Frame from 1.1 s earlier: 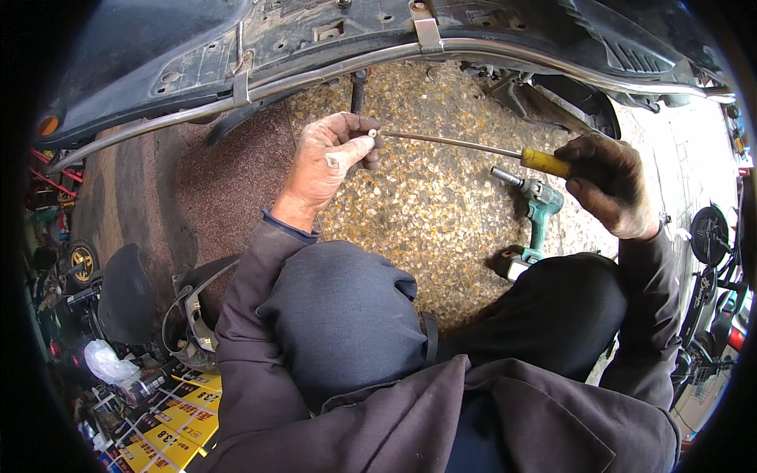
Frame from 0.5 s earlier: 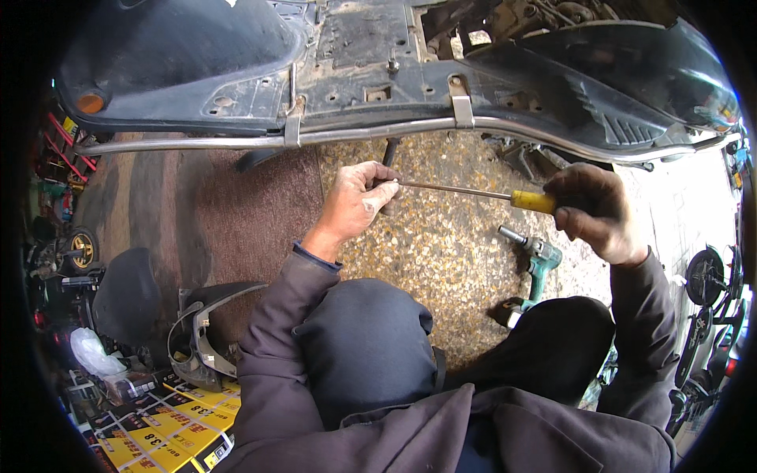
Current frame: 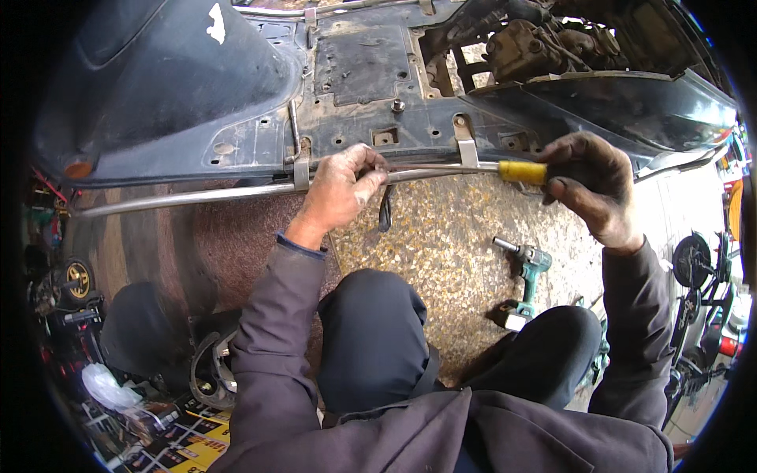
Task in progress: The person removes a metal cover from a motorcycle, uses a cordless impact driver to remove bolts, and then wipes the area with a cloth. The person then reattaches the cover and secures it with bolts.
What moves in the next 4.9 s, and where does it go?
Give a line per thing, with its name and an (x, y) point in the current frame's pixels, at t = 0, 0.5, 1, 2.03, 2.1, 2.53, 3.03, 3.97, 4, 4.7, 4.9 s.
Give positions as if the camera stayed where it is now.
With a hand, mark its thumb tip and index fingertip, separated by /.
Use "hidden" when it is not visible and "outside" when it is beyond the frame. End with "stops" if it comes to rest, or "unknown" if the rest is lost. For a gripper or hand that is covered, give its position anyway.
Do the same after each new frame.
yellow-handled screwdriver: (498, 169) (468, 136) (426, 143) (436, 180) stops
small silver screw: (384, 169) (355, 140) hidden hidden hidden hidden hidden hidden hidden hidden hidden
left hand: (381, 175)/(381, 167) (361, 147)/(359, 138) (383, 212)/(388, 210) (384, 198)/(388, 192) (385, 198)/(389, 191) (362, 160)/(365, 153) (381, 138)/(385, 134) stops
right hand: (554, 188)/(553, 163) (516, 157)/(519, 135) (467, 173)/(472, 156) (477, 204)/(484, 196) (475, 205)/(483, 198) (469, 210)/(478, 206) (457, 206)/(469, 199) (460, 204)/(471, 194) stops

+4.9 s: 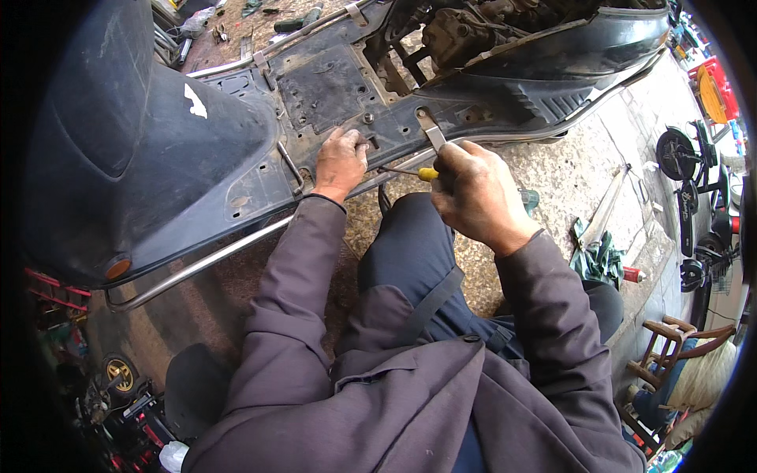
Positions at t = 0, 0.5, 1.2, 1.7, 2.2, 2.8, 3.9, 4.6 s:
yellow-handled screwdriver: (419, 174) (424, 173) (412, 173) (419, 155) (385, 134) (370, 130) (357, 122) hidden
left hand: (363, 147)/(363, 145) (362, 149)/(361, 145) (373, 180)/(363, 154) (368, 171)/(359, 150) (370, 170)/(362, 146) (370, 170)/(365, 147) (371, 171)/(364, 148) (362, 175)/(347, 142)
right hand: (440, 184)/(446, 171) (435, 191)/(443, 170) (435, 182)/(444, 170) (448, 157)/(459, 145) (412, 132)/(415, 113) (390, 113)/(372, 94) (361, 111)/(356, 78) (349, 123)/(346, 96)

